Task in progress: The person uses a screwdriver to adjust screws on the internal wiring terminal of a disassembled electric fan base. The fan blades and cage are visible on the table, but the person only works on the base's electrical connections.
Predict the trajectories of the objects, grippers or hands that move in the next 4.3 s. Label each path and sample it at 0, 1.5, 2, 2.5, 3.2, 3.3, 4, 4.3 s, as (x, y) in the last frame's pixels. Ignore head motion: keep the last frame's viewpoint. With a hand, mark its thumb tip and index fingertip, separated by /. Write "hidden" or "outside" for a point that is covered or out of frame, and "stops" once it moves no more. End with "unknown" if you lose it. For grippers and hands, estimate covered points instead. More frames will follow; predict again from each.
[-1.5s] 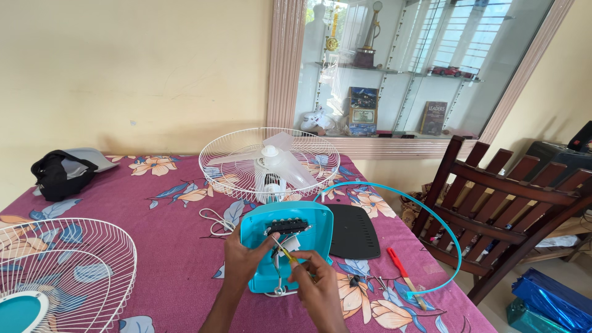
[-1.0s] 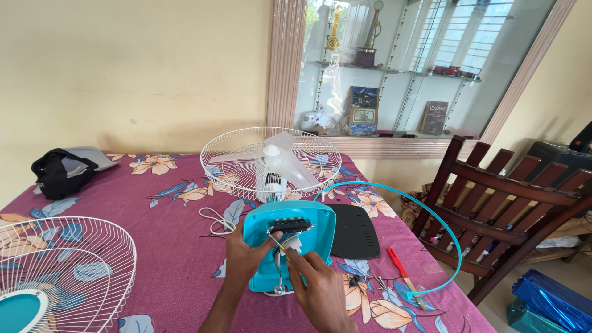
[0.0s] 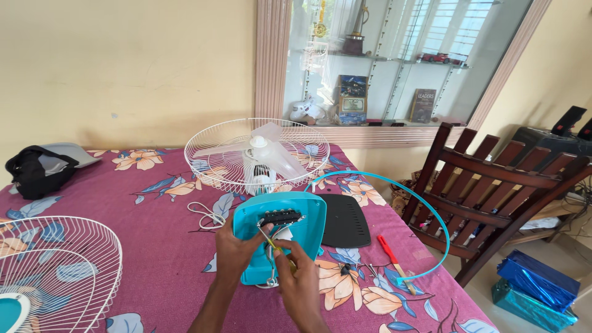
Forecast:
yellow-handled screwdriver: (278, 250) (277, 243) (275, 242) (273, 241) (275, 247) (275, 248) (307, 242) (281, 243)
right hand: (277, 253)/(273, 243) (283, 259)/(283, 244) (281, 258)/(280, 243) (279, 255)/(280, 241) (286, 251)/(280, 254) (287, 249)/(287, 258) (308, 250)/(307, 240) (289, 261)/(289, 244)

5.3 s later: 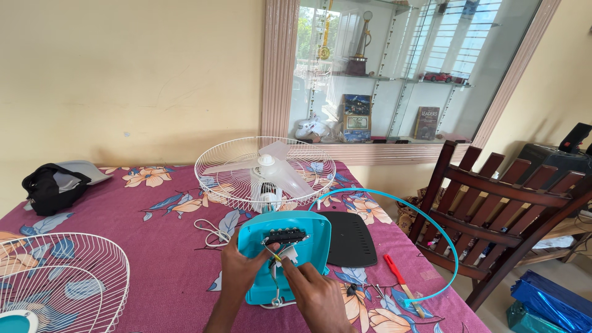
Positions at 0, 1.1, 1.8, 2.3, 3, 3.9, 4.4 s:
right hand: (289, 278)/(287, 259) (295, 272)/(292, 270) (287, 277)/(284, 264) (287, 277)/(282, 263) (282, 272)/(270, 274) (292, 276)/(294, 255) (287, 281)/(285, 262)

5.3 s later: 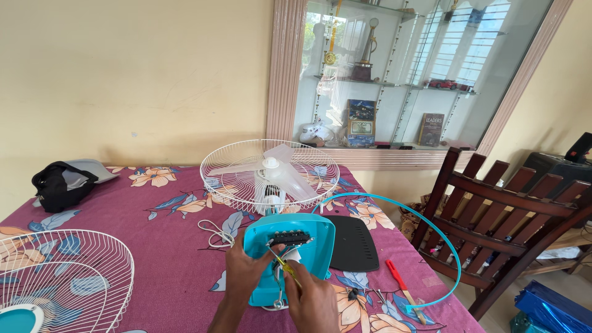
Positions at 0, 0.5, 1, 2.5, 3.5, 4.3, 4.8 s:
right hand: (286, 275)/(289, 261) (294, 273)/(278, 276) (296, 279)/(295, 259) (285, 276)/(274, 272) (291, 279)/(290, 264) (290, 279)/(289, 264) (290, 286)/(286, 264)

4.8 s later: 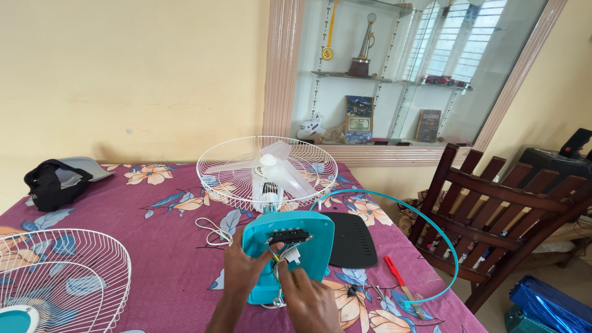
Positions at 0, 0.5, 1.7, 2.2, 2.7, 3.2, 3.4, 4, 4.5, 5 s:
yellow-handled screwdriver: (278, 259) (282, 266) (283, 259) (285, 261) (285, 265) (281, 269) (286, 271) (284, 258) stops
right hand: (289, 284)/(284, 262) (283, 272)/(287, 271) (290, 275)/(289, 261) (296, 279)/(287, 261) (283, 271)/(288, 268) (288, 269)/(280, 275) (294, 269)/(285, 276) (291, 275)/(288, 258) stops

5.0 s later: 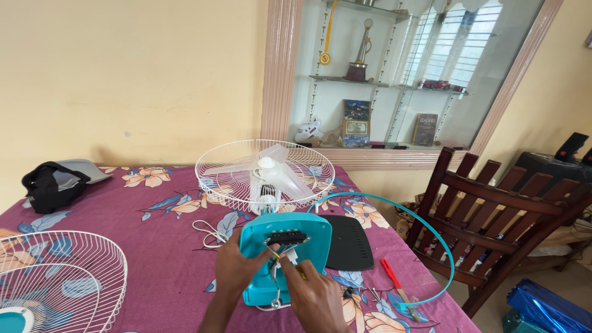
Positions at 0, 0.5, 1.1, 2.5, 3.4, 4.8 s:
yellow-handled screwdriver: (280, 259) (276, 258) (274, 260) (293, 257) (277, 258) (274, 258)
right hand: (289, 276)/(283, 258) (286, 279)/(281, 257) (276, 274)/(277, 257) (293, 268)/(293, 254) (284, 276)/(282, 259) (287, 287)/(280, 255)

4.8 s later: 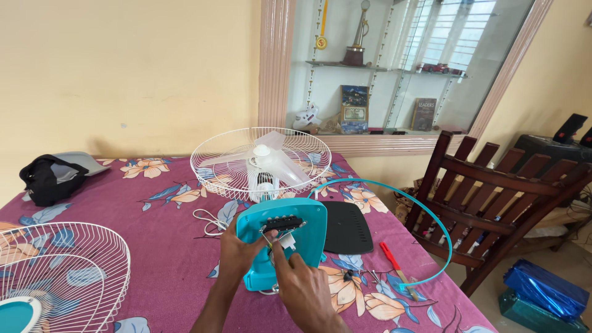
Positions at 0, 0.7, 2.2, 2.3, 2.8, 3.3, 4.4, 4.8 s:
yellow-handled screwdriver: (272, 245) (269, 246) (280, 250) (278, 250) (275, 247) (274, 246) (274, 256) (287, 249)
right hand: (286, 272)/(278, 242) (273, 264)/(270, 244) (284, 263)/(283, 245) (282, 262)/(281, 248) (280, 261)/(280, 248) (289, 269)/(280, 244) (280, 259)/(265, 256) (292, 253)/(286, 249)

